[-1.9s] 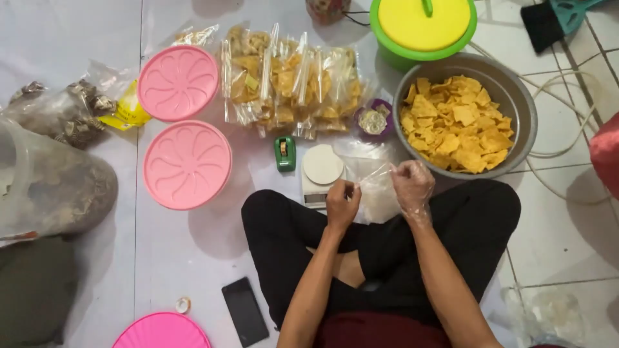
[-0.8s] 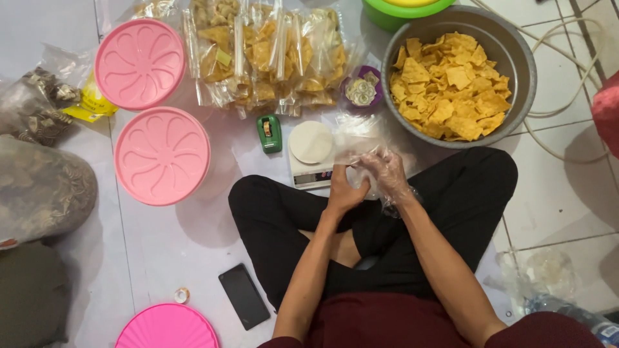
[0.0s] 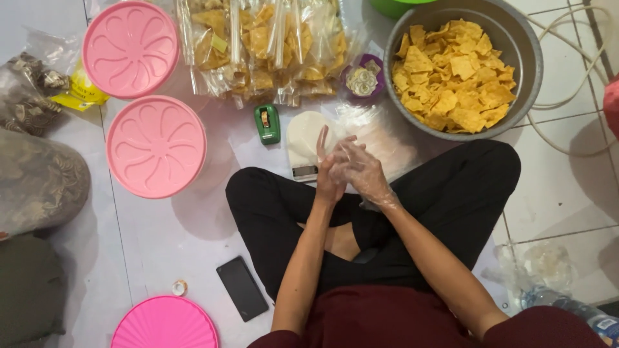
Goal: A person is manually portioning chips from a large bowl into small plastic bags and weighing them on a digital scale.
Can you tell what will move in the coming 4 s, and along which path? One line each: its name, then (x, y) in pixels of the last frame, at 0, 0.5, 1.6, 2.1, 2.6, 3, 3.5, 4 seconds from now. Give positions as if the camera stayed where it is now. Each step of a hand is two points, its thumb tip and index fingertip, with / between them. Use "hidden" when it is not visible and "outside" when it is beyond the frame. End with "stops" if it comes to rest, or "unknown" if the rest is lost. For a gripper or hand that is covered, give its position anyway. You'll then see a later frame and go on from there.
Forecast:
small clear plastic bag: (321, 155) (327, 146) (341, 154) (321, 149) (320, 151) (320, 156) (317, 162) (325, 157)
yellow chip: hidden hidden hidden hidden hidden (461, 106) (372, 167) (349, 161)
left hand: (331, 154)/(323, 126) (352, 165)/(338, 135) (362, 179)/(361, 142) (302, 152)/(315, 135) (301, 152)/(316, 137) (301, 158)/(320, 142) (305, 159)/(321, 144) (328, 159)/(328, 142)
right hand: (334, 175)/(338, 148) (334, 175)/(348, 134) (342, 177)/(356, 129) (406, 157)/(392, 147) (446, 136)/(443, 124) (457, 107)/(458, 99) (379, 178)/(378, 167) (355, 203)/(352, 163)

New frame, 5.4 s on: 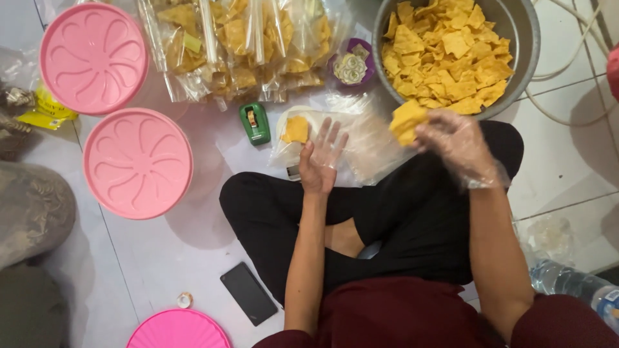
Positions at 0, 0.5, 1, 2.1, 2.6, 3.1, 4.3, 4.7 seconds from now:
small clear plastic bag: (306, 141) (312, 141) (329, 148) (313, 144) (313, 143) (317, 147) (315, 138) (317, 138)
yellow chip: (295, 130) (305, 126) (324, 134) (302, 133) (302, 133) (303, 133) hidden hidden
yellow chip: (407, 122) (338, 140) (320, 156) (293, 151) (293, 150) (294, 148) hidden hidden
yellow chip: hidden hidden hidden hidden hidden hidden (456, 84) (369, 139)
left hand: (308, 142)/(309, 122) (331, 152)/(333, 128) (358, 171)/(352, 127) (300, 145)/(305, 128) (300, 146)/(306, 126) (292, 142)/(302, 127) (288, 141)/(303, 121) (278, 140)/(300, 121)
right hand: (414, 129)/(422, 116) (347, 152)/(352, 142) (332, 165)/(331, 152) (343, 165)/(358, 154) (335, 172)/(347, 147) (346, 183)/(357, 177) (475, 77)/(480, 71) (384, 136)/(391, 124)

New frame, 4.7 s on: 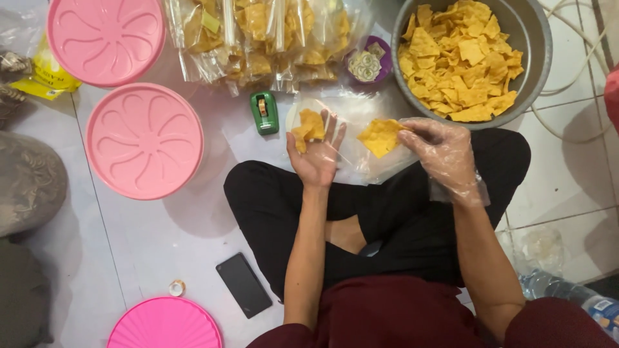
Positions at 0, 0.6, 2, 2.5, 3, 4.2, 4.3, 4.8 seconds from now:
small clear plastic bag: (321, 133) (332, 130) (313, 119) (319, 119) (319, 119) (324, 117) (332, 117) (294, 124)
yellow chip: (380, 137) (341, 124) hidden hidden hidden hidden hidden hidden
left hand: (285, 131)/(308, 114) (294, 130)/(318, 112) (327, 161)/(316, 153) unknown
right hand: (396, 135)/(404, 124) (348, 141)/(361, 139) (341, 129)/(345, 121) (432, 102)/(434, 93) (476, 71)/(486, 60) (346, 113)/(346, 110) (346, 111)/(345, 108) (340, 132)/(345, 135)

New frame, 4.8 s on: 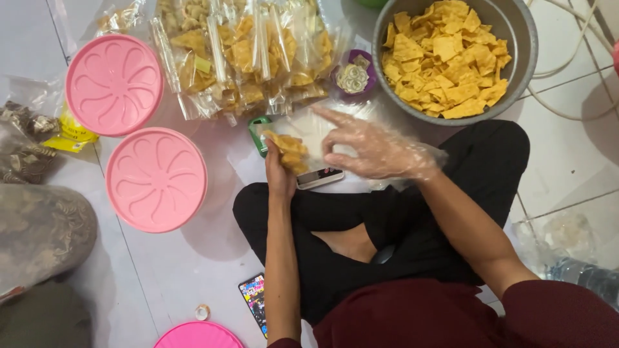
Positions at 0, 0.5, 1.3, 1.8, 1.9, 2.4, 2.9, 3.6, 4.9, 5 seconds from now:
small clear plastic bag: (298, 145) (290, 138) (285, 136) (284, 134) (285, 133) (286, 134) (296, 134) (300, 131) (293, 132) (293, 132)
left hand: (264, 140)/(285, 135) (254, 141)/(275, 131) (268, 141)/(274, 131) (272, 139)/(280, 130) (273, 140)/(280, 130) (276, 140)/(281, 129) (287, 143)/(287, 130) (291, 137)/(287, 124) (271, 143)/(257, 135) (272, 144)/(257, 135)
right hand: (328, 156)/(334, 158) (380, 153)/(384, 139) (381, 151)/(382, 130) (453, 78)/(444, 68) (456, 71)/(445, 61) (406, 69)/(413, 66) (419, 56)/(420, 52) (359, 124)/(354, 98) (342, 118)/(342, 112) (338, 121)/(338, 114)

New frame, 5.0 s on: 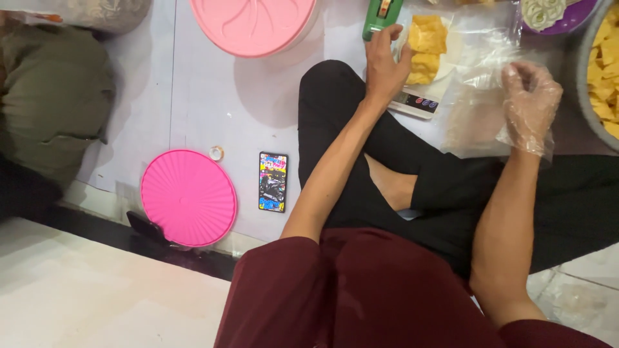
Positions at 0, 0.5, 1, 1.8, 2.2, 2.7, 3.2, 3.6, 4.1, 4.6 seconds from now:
small clear plastic bag: (441, 51) (441, 51) (441, 51) (466, 34) (467, 38) (454, 71) (436, 65) (442, 72) (448, 63) (448, 63)
left hand: (406, 49)/(400, 28) (407, 48)/(400, 28) (409, 51)/(403, 32) (428, 34)/(421, 26) (418, 38)/(415, 20) (409, 48)/(442, 52) (397, 56)/(423, 54) (421, 45)/(417, 42) (391, 40)/(388, 33) (391, 41)/(389, 36)
right hand: (508, 73)/(514, 64) (509, 73)/(514, 63) (505, 63)/(511, 58) (491, 58)/(508, 39) (520, 45)/(534, 39) (469, 64)/(472, 52) outside (484, 72)/(493, 67) (519, 81)/(517, 102) (526, 74)/(532, 78)

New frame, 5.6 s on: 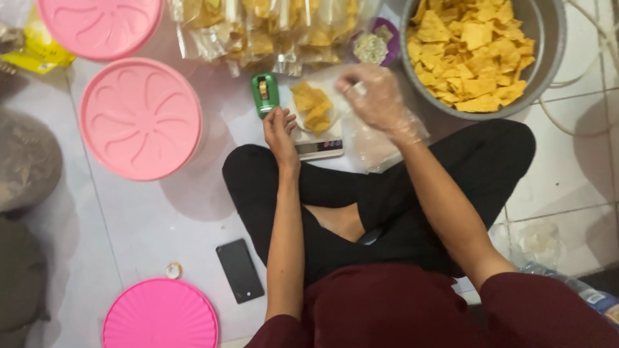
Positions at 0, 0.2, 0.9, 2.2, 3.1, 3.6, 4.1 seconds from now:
small clear plastic bag: (321, 102) (320, 105) (305, 119) (298, 115) (312, 112) (309, 111) (310, 117)
small yellow chip piece: hidden hidden hidden hidden (370, 77) (311, 110) (311, 114)
left hand: (278, 114)/(281, 108) (281, 116)/(308, 109) (287, 120)/(300, 110) (280, 112)/(293, 108) (285, 107)/(295, 102) (283, 111)/(301, 103) (285, 112)/(303, 104)
right hand: (340, 81)/(345, 84) (315, 113)/(315, 109) (443, 57)/(438, 41) (405, 51)/(399, 42) (383, 73)/(381, 53) (452, 39)/(449, 25) (408, 57)/(414, 56)

